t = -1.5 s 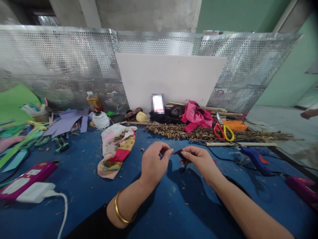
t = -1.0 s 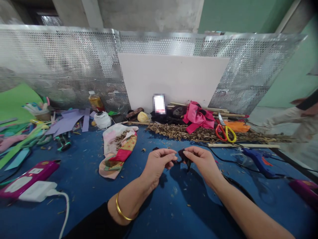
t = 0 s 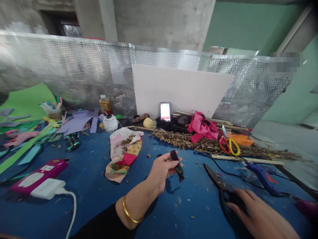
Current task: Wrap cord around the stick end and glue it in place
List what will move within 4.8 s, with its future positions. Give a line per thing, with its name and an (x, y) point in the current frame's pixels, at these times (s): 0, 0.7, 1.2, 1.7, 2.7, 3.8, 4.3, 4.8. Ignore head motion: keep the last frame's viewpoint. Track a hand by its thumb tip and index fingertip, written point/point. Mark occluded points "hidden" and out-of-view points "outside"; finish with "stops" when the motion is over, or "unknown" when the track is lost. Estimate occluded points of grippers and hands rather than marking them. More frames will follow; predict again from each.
black ribbon strip: (177, 163) (177, 162) (176, 161) (179, 159) (184, 168) (184, 168) (184, 170) (172, 159)
large black scissors: (226, 191) (230, 192) (222, 194) (206, 190) (205, 195) (205, 195) (205, 195) (215, 189)
left hand: (178, 161)/(178, 154) (178, 159)/(178, 154) (179, 159)/(179, 156) (184, 162)/(181, 152) (186, 166)/(186, 157) (188, 166)/(187, 160) (181, 158)/(182, 156) (172, 157)/(173, 154)
right hand: (230, 199)/(230, 191) (243, 211)/(234, 191) (223, 205)/(216, 185) (201, 203)/(199, 180) (200, 206)/(199, 183) (201, 205)/(199, 184) (201, 204)/(201, 183) (215, 199)/(215, 179)

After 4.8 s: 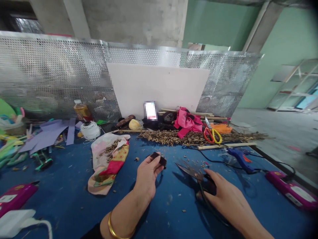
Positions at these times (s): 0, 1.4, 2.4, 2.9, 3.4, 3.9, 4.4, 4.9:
black ribbon strip: (160, 159) (167, 162) (168, 165) (170, 167) (172, 169) (173, 171) (169, 168) (166, 173)
red and yellow scissors: (211, 131) (213, 124) (192, 188) (192, 189) (191, 190) (193, 193) (204, 180) (211, 128)
left hand: (160, 158)/(160, 154) (170, 162)/(168, 158) (173, 164)/(170, 157) (174, 165)/(171, 158) (176, 166)/(172, 160) (176, 167)/(172, 160) (172, 161)/(170, 157) (170, 159)/(170, 163)
right hand: (204, 190)/(203, 170) (209, 127)/(211, 123) (193, 212)/(186, 179) (188, 212)/(186, 179) (188, 208)/(184, 177) (195, 202)/(187, 179) (199, 187)/(202, 169) (207, 132)/(212, 129)

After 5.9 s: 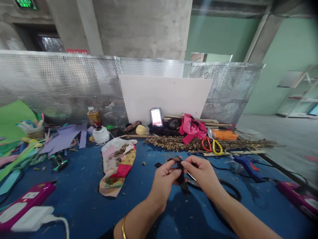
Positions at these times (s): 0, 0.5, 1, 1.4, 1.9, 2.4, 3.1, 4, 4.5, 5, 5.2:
red and yellow scissors: (212, 143) (212, 143) (212, 143) (212, 143) (212, 143) (209, 138) (219, 164) (201, 194) (198, 192) stops
left hand: (185, 169)/(184, 161) (179, 166)/(180, 167) (174, 164)/(178, 164) (178, 170)/(178, 163) (180, 170)/(179, 170) (177, 168)/(177, 165) (178, 166)/(176, 162) (179, 165)/(176, 159) (180, 168)/(178, 163) stops
right hand: (181, 162)/(185, 171) (181, 165)/(184, 173) (194, 156)/(192, 158) (181, 167)/(180, 167) (186, 158)/(186, 160) (206, 140)/(210, 138) (211, 165)/(212, 153) (197, 203)/(194, 181) (193, 200)/(192, 179) stops

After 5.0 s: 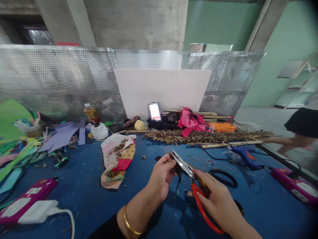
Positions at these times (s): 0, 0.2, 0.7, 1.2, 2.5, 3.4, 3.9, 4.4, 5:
black ribbon strip: (177, 168) (178, 168) (177, 165) (169, 163) (247, 188) (283, 206) (293, 209) (307, 213) (184, 169)
red and yellow scissors: (196, 181) (196, 181) (198, 182) (210, 130) (209, 135) stops
left hand: (178, 160)/(177, 155) (178, 159)/(177, 155) (178, 159)/(176, 154) (168, 154)/(167, 153) (170, 164)/(168, 156) (191, 196)/(173, 171) outside outside (183, 170)/(176, 176)
right hand: (192, 189)/(191, 170) (192, 190)/(191, 171) (194, 188)/(192, 170) (206, 129)/(209, 129) (253, 191)/(254, 201) (295, 212)/(293, 220) unknown

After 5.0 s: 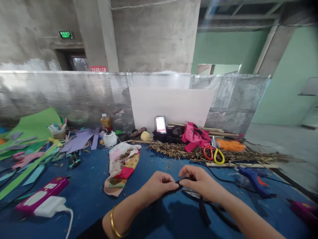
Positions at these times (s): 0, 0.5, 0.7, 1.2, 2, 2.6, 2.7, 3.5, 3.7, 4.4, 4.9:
black ribbon strip: (183, 183) (179, 173) (179, 174) (178, 176) (171, 182) (171, 180) (171, 181) (170, 182) (169, 188) (165, 183) (167, 189)
left hand: (182, 183)/(175, 190) (164, 171)/(160, 178) (163, 168)/(165, 165) (176, 175)/(173, 185) (181, 183)/(182, 179) (177, 174)/(178, 177) (177, 174)/(178, 179) (178, 174)/(178, 180) (178, 175)/(177, 181) (178, 178)/(178, 184) (178, 178)/(177, 185)
right hand: (180, 181)/(179, 179) (190, 168)/(196, 176) (187, 170)/(191, 177) (190, 162)/(182, 176) (179, 178)/(180, 190) (194, 165)/(177, 168) (194, 166)/(176, 168) (195, 166)/(174, 171) (196, 167)/(175, 171) (189, 181)/(172, 172) (182, 194)/(174, 174)

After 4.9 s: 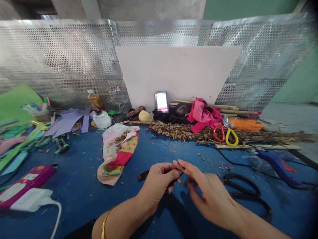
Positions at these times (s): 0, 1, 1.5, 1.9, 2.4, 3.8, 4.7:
black ribbon strip: (171, 181) (180, 177) (180, 178) (181, 179) (181, 187) (188, 172) (181, 165)
left hand: (185, 169)/(183, 176) (185, 174)/(185, 176) (181, 170)/(178, 173) (182, 170)/(178, 175) (189, 178)/(180, 177) (189, 177)/(193, 173) (181, 163)/(183, 170)
right hand: (189, 186)/(179, 163) (185, 180)/(184, 181) (182, 182)/(184, 181) (183, 184)/(187, 181) (183, 191)/(186, 186) (190, 171)/(187, 170) (203, 175)/(186, 161)

